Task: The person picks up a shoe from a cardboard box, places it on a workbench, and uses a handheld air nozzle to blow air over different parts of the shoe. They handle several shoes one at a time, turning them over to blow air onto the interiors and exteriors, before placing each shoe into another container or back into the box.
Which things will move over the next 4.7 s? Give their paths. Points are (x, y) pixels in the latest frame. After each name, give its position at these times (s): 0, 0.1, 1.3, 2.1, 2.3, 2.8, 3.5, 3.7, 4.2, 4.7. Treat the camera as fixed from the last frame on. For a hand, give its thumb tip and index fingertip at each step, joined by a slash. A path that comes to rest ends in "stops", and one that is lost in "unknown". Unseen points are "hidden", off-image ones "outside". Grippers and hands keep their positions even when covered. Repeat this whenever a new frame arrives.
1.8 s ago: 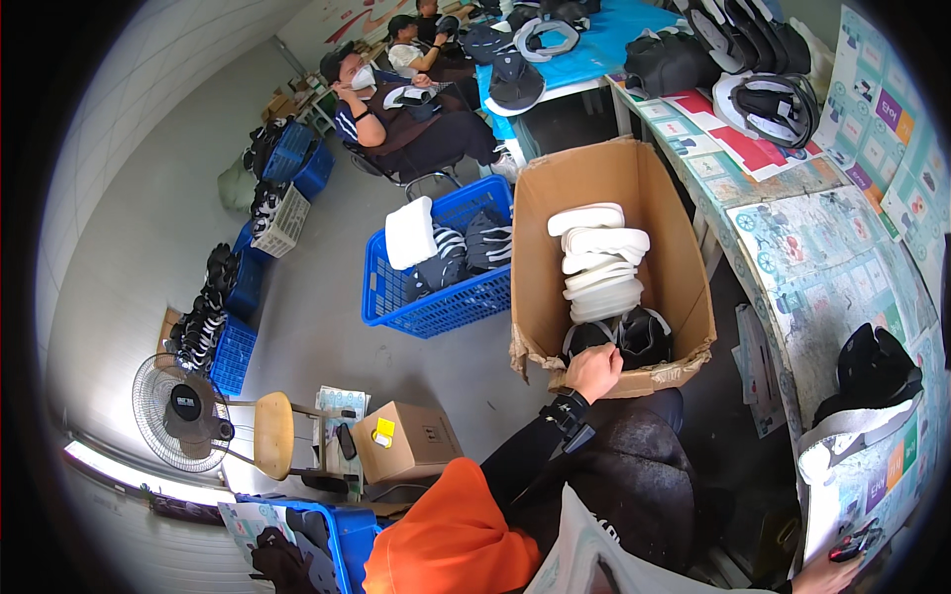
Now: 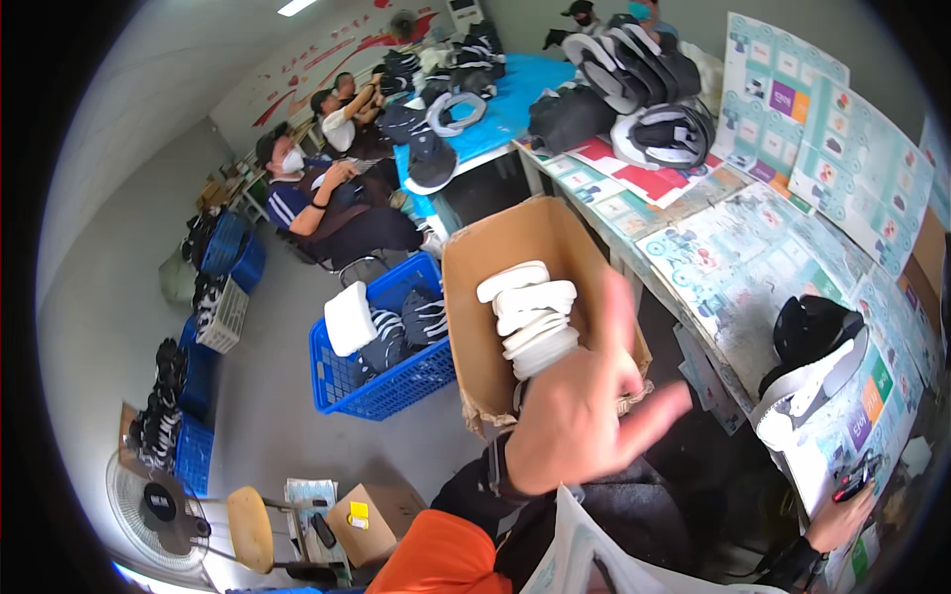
black and red air spray gun: (856, 477) (862, 489) (857, 489) (862, 487) (855, 503) (871, 487) (851, 433) (846, 431) (849, 444) (824, 458)
left hand: (654, 406)/(618, 292) (608, 338)/(556, 256) (492, 350)/(572, 310) outside (727, 428)/(768, 410) (786, 320)/(798, 290) (795, 312)/(806, 298) stops
right hand: (855, 488)/(875, 483) (857, 495)/(879, 491) (842, 462)/(871, 478) (858, 494)/(878, 492) (847, 491)/(874, 497) (851, 508)/(862, 487) (838, 462)/(844, 438) (838, 452)/(843, 433) (834, 465)/(843, 446) (814, 484)/(824, 457)

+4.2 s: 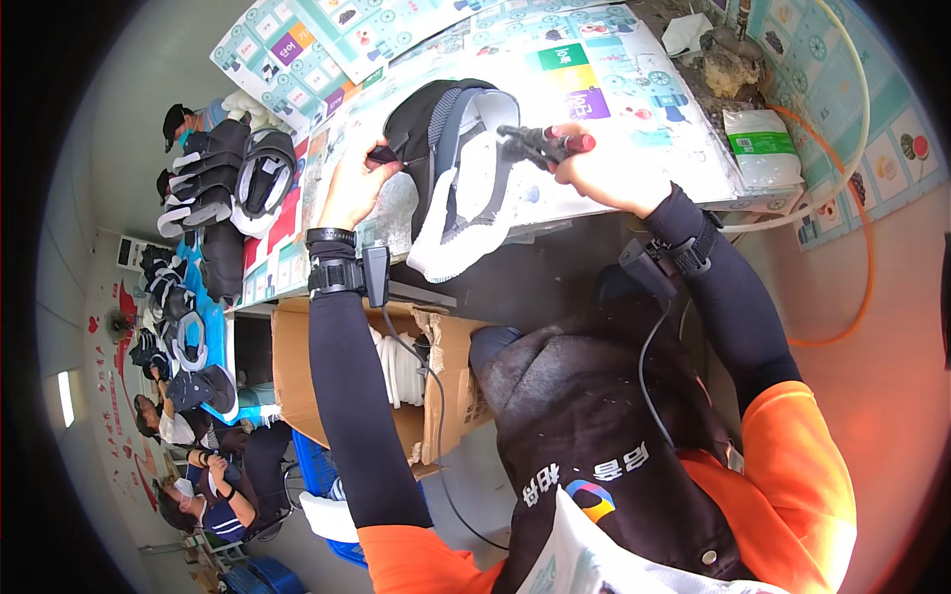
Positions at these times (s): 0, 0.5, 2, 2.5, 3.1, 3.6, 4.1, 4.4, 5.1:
black shoe upper with white and gray lining: (452, 169) (451, 171) (450, 168) (384, 101) (343, 173) (391, 123) (413, 145) (418, 144) (355, 99)
black and red air spray gun: (544, 144) (539, 186) (552, 195) (675, 118) (660, 139) (574, 160) (515, 175) (533, 172) (564, 125)
left hand: (392, 173)/(385, 149) (391, 172)/(385, 147) (390, 172)/(382, 147) (322, 124)/(335, 102) (307, 144)/(299, 132) (474, 108)/(468, 95) (475, 103)/(465, 87) (473, 106)/(464, 90) (456, 72)/(448, 75)
right hand: (557, 171)/(547, 151) (559, 208)/(544, 181) (573, 212)/(562, 185) (676, 162)/(657, 142) (672, 182)/(652, 161) (585, 192)/(579, 170) (532, 179)/(521, 165) (544, 193)/(536, 170) (586, 150)/(567, 135)

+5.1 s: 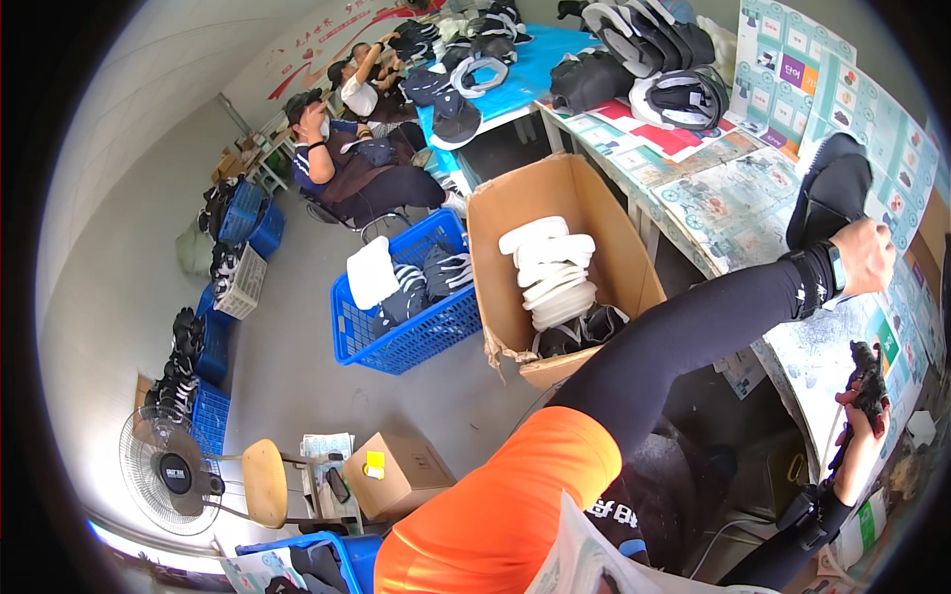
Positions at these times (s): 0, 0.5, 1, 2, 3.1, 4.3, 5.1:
black shoe upper with white and gray lining: (832, 193) (826, 226) (825, 227) (828, 223) (832, 235) (838, 248) (822, 244)
black and red air spray gun: (866, 383) (858, 383) (858, 387) (862, 394) (852, 359) (862, 376) (846, 352)
left hand: (873, 274)/(868, 268) (865, 292)/(862, 288) (862, 298)/(858, 288) (864, 299)/(861, 287) (860, 289)/(859, 271) (818, 291)/(828, 266) (795, 283)/(804, 265)
right hand: (856, 408)/(860, 388) (848, 412)/(853, 392) (848, 411)/(852, 394) (849, 418)/(853, 402) (833, 378)/(844, 361) (841, 394)/(844, 381) (836, 370)/(832, 364)

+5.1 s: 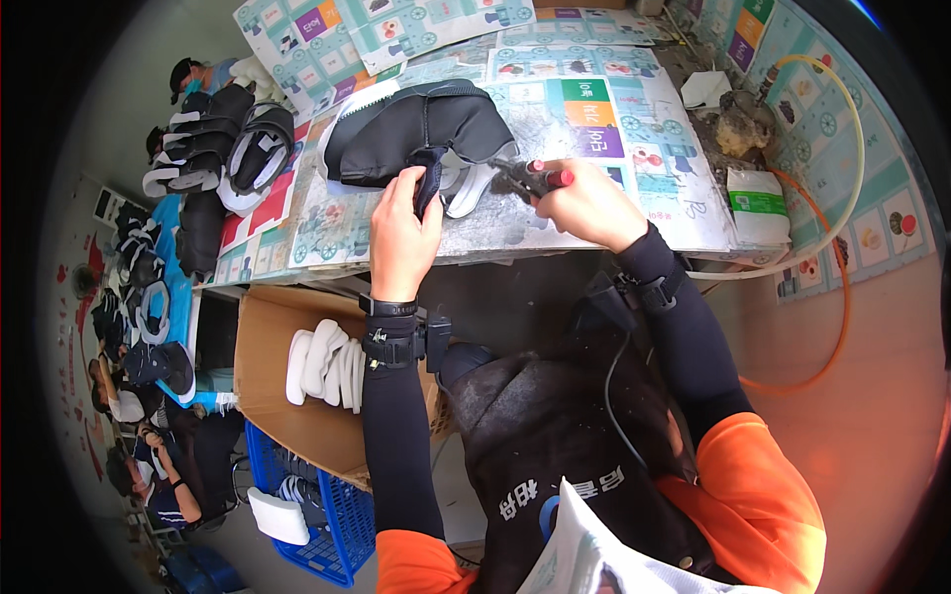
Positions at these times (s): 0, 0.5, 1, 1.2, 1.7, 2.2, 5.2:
black shoe upper with white and gray lining: (416, 137) (419, 138) (382, 136) (406, 165) (431, 209) (432, 220) (470, 163)
black and red air spray gun: (529, 180) (526, 183) (639, 155) (659, 164) (674, 190) (674, 190) (614, 260)
left hand: (431, 194)/(422, 172) (434, 196)/(423, 173) (327, 174)/(307, 163) (327, 194)/(319, 181) (331, 234)/(328, 204) (340, 225)/(344, 199) (440, 117)/(436, 99)
right hand: (548, 195)/(542, 192) (542, 206)/(541, 205) (648, 183)/(655, 164) (655, 181)/(675, 154) (523, 160)/(513, 183) (555, 129)/(577, 129) (612, 296)/(615, 281)

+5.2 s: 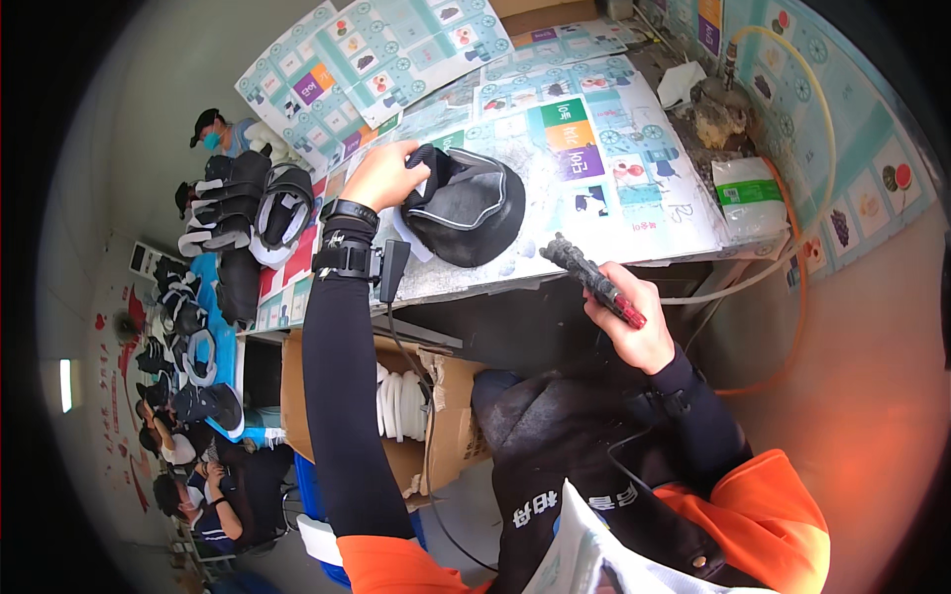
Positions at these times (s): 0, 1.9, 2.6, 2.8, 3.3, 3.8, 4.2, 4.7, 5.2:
black shoe upper with white and gray lining: (458, 205) (433, 211) (422, 198) (414, 197) (354, 225) hidden hidden hidden hidden
black and red air spray gun: (591, 278) (575, 283) (578, 266) (564, 280) (683, 152) hidden hidden hidden hidden
left hand: (422, 169)/(418, 151) (394, 175)/(398, 159) (388, 164)/(403, 154) (378, 168)/(392, 156) (306, 227)/(313, 227) unknown
right hand: (593, 313)/(594, 298) (585, 316)/(580, 295) (593, 293)/(588, 277) (584, 300)/(576, 282) (691, 159)/(691, 122) (470, 50)/(447, 30) (330, 102)/(317, 93) (227, 245)/(219, 238) (201, 473)/(198, 468)

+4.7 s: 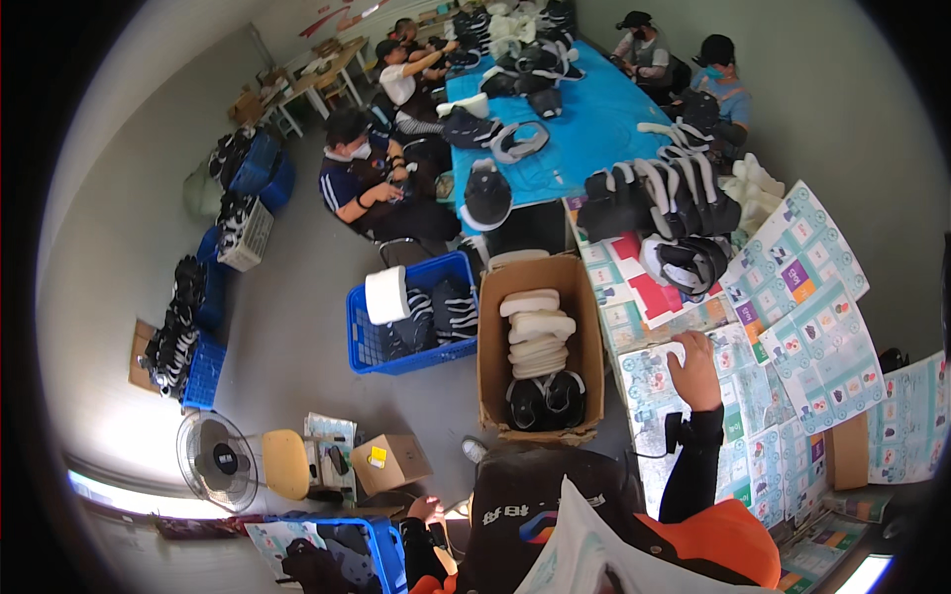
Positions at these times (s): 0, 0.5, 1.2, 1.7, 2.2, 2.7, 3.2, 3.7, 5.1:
left hand: (438, 497)/(440, 497) (394, 493)/(397, 493) (393, 508)/(397, 506) (342, 453)/(348, 454) (271, 356)/(277, 356) (262, 388)/(264, 390) (235, 419)/(236, 420) (222, 454)/(227, 453) (179, 484)/(180, 483)
right hand: (672, 357)/(677, 341) (468, 321)/(467, 308) (352, 338)/(354, 332) (355, 297)/(358, 294) (350, 281)/(351, 283) (312, 293)/(314, 296) (261, 306)/(262, 309) (175, 361)/(179, 357) (102, 410)/(100, 402)

